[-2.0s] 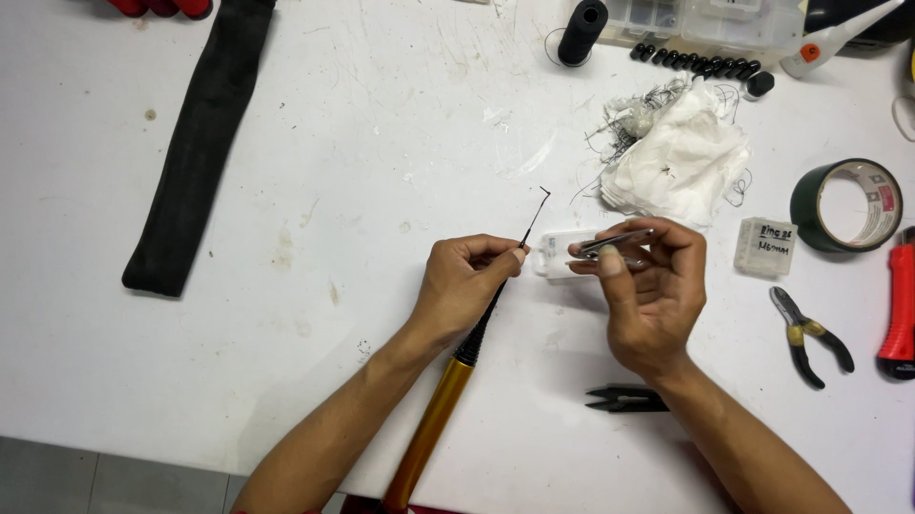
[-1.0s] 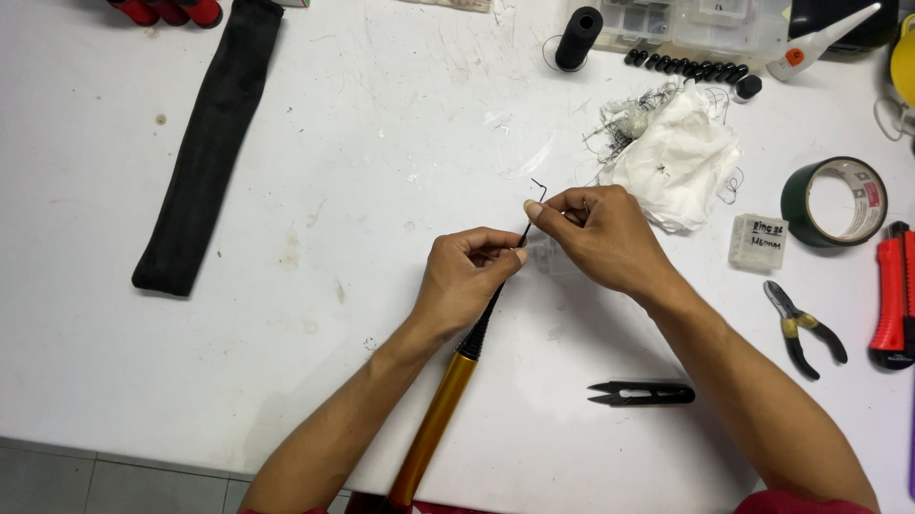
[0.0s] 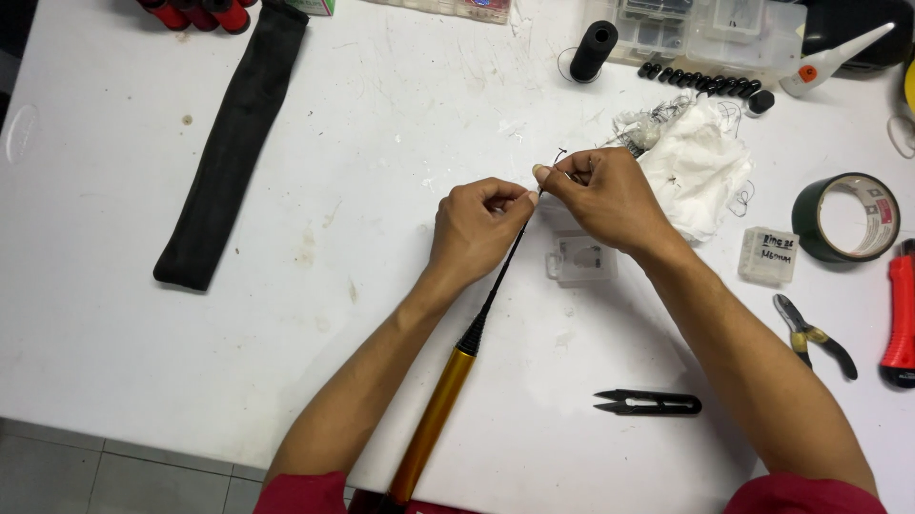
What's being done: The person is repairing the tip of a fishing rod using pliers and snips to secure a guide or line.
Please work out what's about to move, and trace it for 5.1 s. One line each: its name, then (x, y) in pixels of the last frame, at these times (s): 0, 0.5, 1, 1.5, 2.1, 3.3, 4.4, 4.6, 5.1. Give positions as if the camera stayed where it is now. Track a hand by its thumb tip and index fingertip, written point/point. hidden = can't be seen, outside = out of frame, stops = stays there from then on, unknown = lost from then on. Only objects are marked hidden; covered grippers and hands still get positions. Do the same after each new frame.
silver nail clipper: (579, 178) (610, 166) (568, 168) (562, 177) (566, 181) (572, 186) (622, 263) stops
right hand: (540, 169)/(549, 191) (574, 162)/(589, 171) (563, 176)/(573, 144) (565, 191)/(573, 163) (568, 196)/(579, 168) (578, 196)/(588, 176) (624, 279)/(643, 270) stops

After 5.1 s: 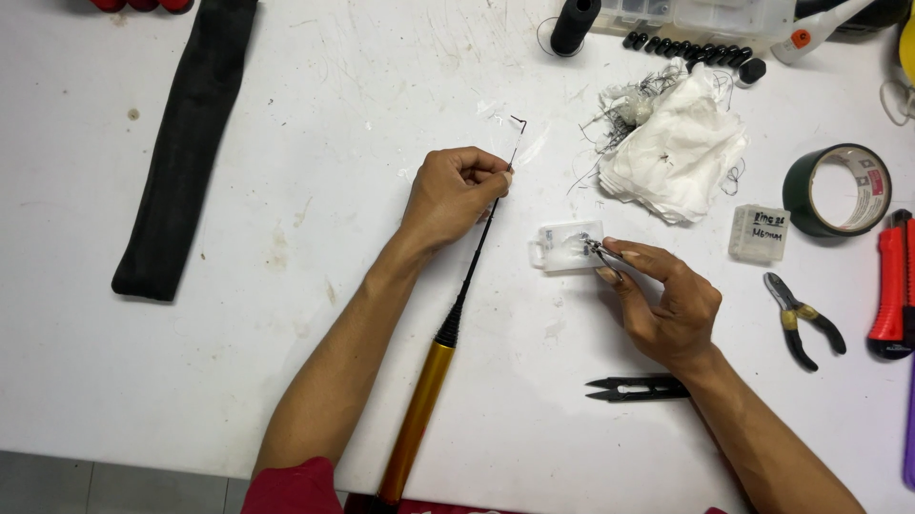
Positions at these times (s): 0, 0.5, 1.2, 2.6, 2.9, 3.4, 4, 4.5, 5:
gold and black fishing rod: (435, 371) (435, 372) (435, 376) (445, 387) stops
silver nail clipper: (609, 254) (608, 254) (620, 203) (588, 191) (586, 191) (585, 191) (583, 194) stops
left hand: (501, 182)/(506, 174) (503, 182)/(508, 174) (513, 182)/(518, 174) (547, 191)/(552, 185) stops
right hand: (613, 267)/(630, 261) (612, 266)/(626, 262) (615, 220)/(649, 210) (582, 200)/(612, 194) (583, 201)/(611, 195) (582, 205)/(609, 198) (574, 209)/(602, 204) (570, 209)/(597, 204) (568, 210)/(595, 208)

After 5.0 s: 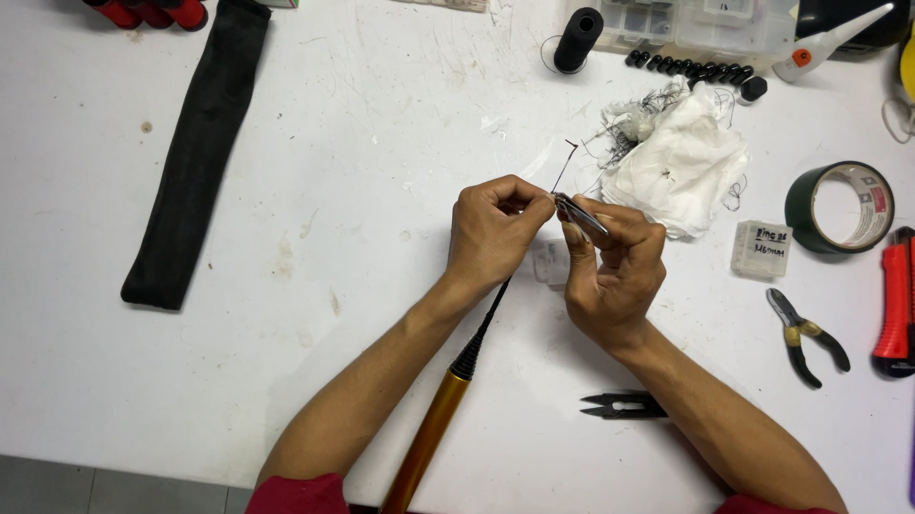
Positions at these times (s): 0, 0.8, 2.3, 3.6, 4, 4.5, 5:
silver nail clipper: (580, 214) (586, 210) (595, 205) stops
right hand: (571, 226)/(598, 223) (574, 223)/(607, 216) (588, 218)/(617, 203) stops

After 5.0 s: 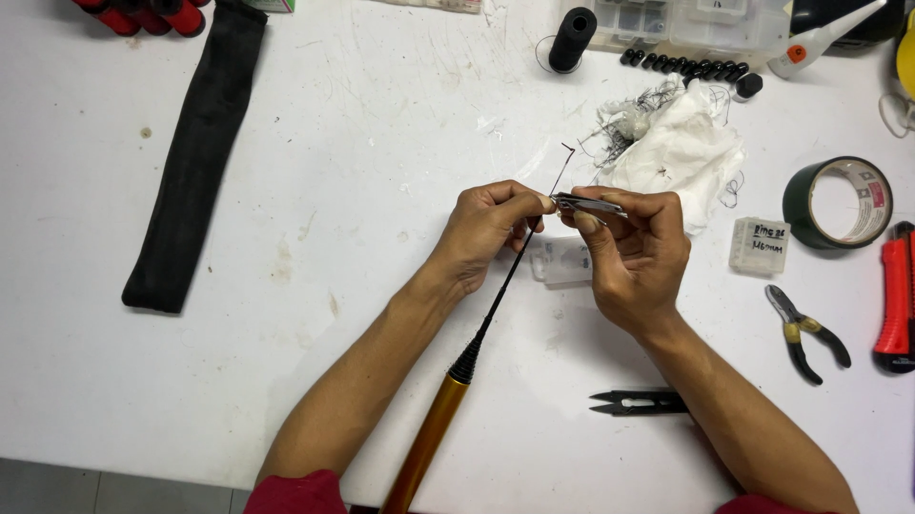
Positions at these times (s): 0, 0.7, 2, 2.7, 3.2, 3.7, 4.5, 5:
silver nail clipper: (588, 204) (595, 202) (617, 187) (626, 186) (647, 220) (656, 269) (667, 329) (667, 329)
left hand: (546, 205)/(550, 207) (547, 205)/(549, 207) (556, 204)/(562, 206) (561, 209)/(561, 207) (557, 207)/(557, 208) (552, 206)/(551, 207) (551, 205)/(548, 207) (531, 180)/(532, 204)
right hand: (583, 216)/(610, 200) (585, 215)/(619, 195) (608, 201)/(648, 178) (615, 198)/(658, 177) (642, 207)/(652, 184) (614, 342)/(628, 327) (435, 408)/(438, 420) (444, 410)/(445, 421)

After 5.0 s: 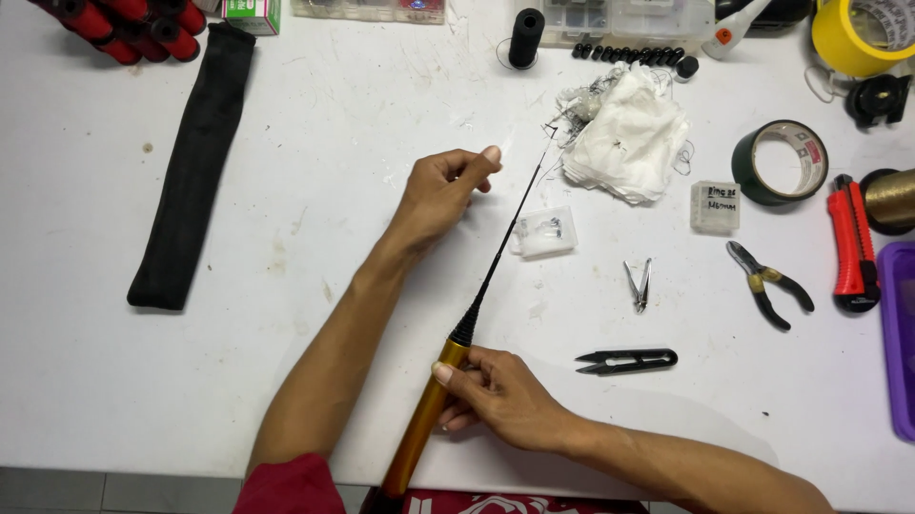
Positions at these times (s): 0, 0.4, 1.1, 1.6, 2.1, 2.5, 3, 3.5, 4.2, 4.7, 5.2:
gold and black fishing rod: (446, 367) (510, 299) (539, 247) (506, 240) (517, 253) (574, 266) (584, 269) stops
dark green tape roll: (781, 161) (781, 161) (781, 161) (786, 161) (585, 292) (516, 300) stops
left hand: (496, 150)/(502, 176) (497, 360)/(459, 280) (459, 332)/(453, 311) (423, 324)/(417, 293) (412, 329)/(411, 300) (463, 315)/(467, 285) (492, 308)/(496, 280) (495, 317)/(492, 281) (498, 312)/(490, 283) (499, 311)/(491, 277) (502, 314)/(492, 276)
right hand: (436, 371)/(439, 386) (513, 288)/(498, 302) (661, 233)/(672, 210) (769, 197)/(777, 185) (606, 343)/(597, 327) (551, 351)/(545, 331) (598, 354)/(592, 338) (596, 351)/(592, 337) (599, 349)/(595, 335) stops

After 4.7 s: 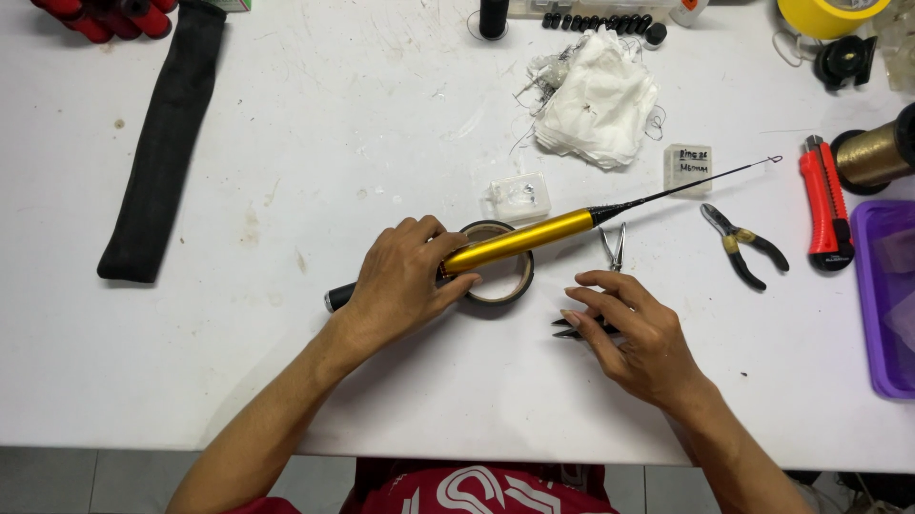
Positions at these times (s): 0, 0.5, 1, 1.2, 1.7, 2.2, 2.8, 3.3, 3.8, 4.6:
gold and black fishing rod: (555, 228) (554, 230) (554, 230) (555, 229) (555, 229) (556, 230) (556, 228) (555, 230) (557, 237) (563, 266)
left hand: (472, 276)/(464, 243) (475, 278)/(464, 241) (482, 271)/(471, 238) (486, 269)/(474, 236) (498, 269)/(488, 233) (492, 272)/(487, 236) (490, 271)/(483, 237) (488, 274)/(479, 240) (479, 271)/(482, 244) (467, 297)/(473, 269)
right hand: (573, 309)/(568, 295) (577, 308)/(574, 294) (584, 304)/(579, 288) (592, 296)/(588, 282) (611, 279)/(609, 259) (713, 194)/(724, 200) (796, 145)/(782, 144) (782, 151)/(792, 141) (715, 203)/(715, 235) (614, 274)/(607, 242)

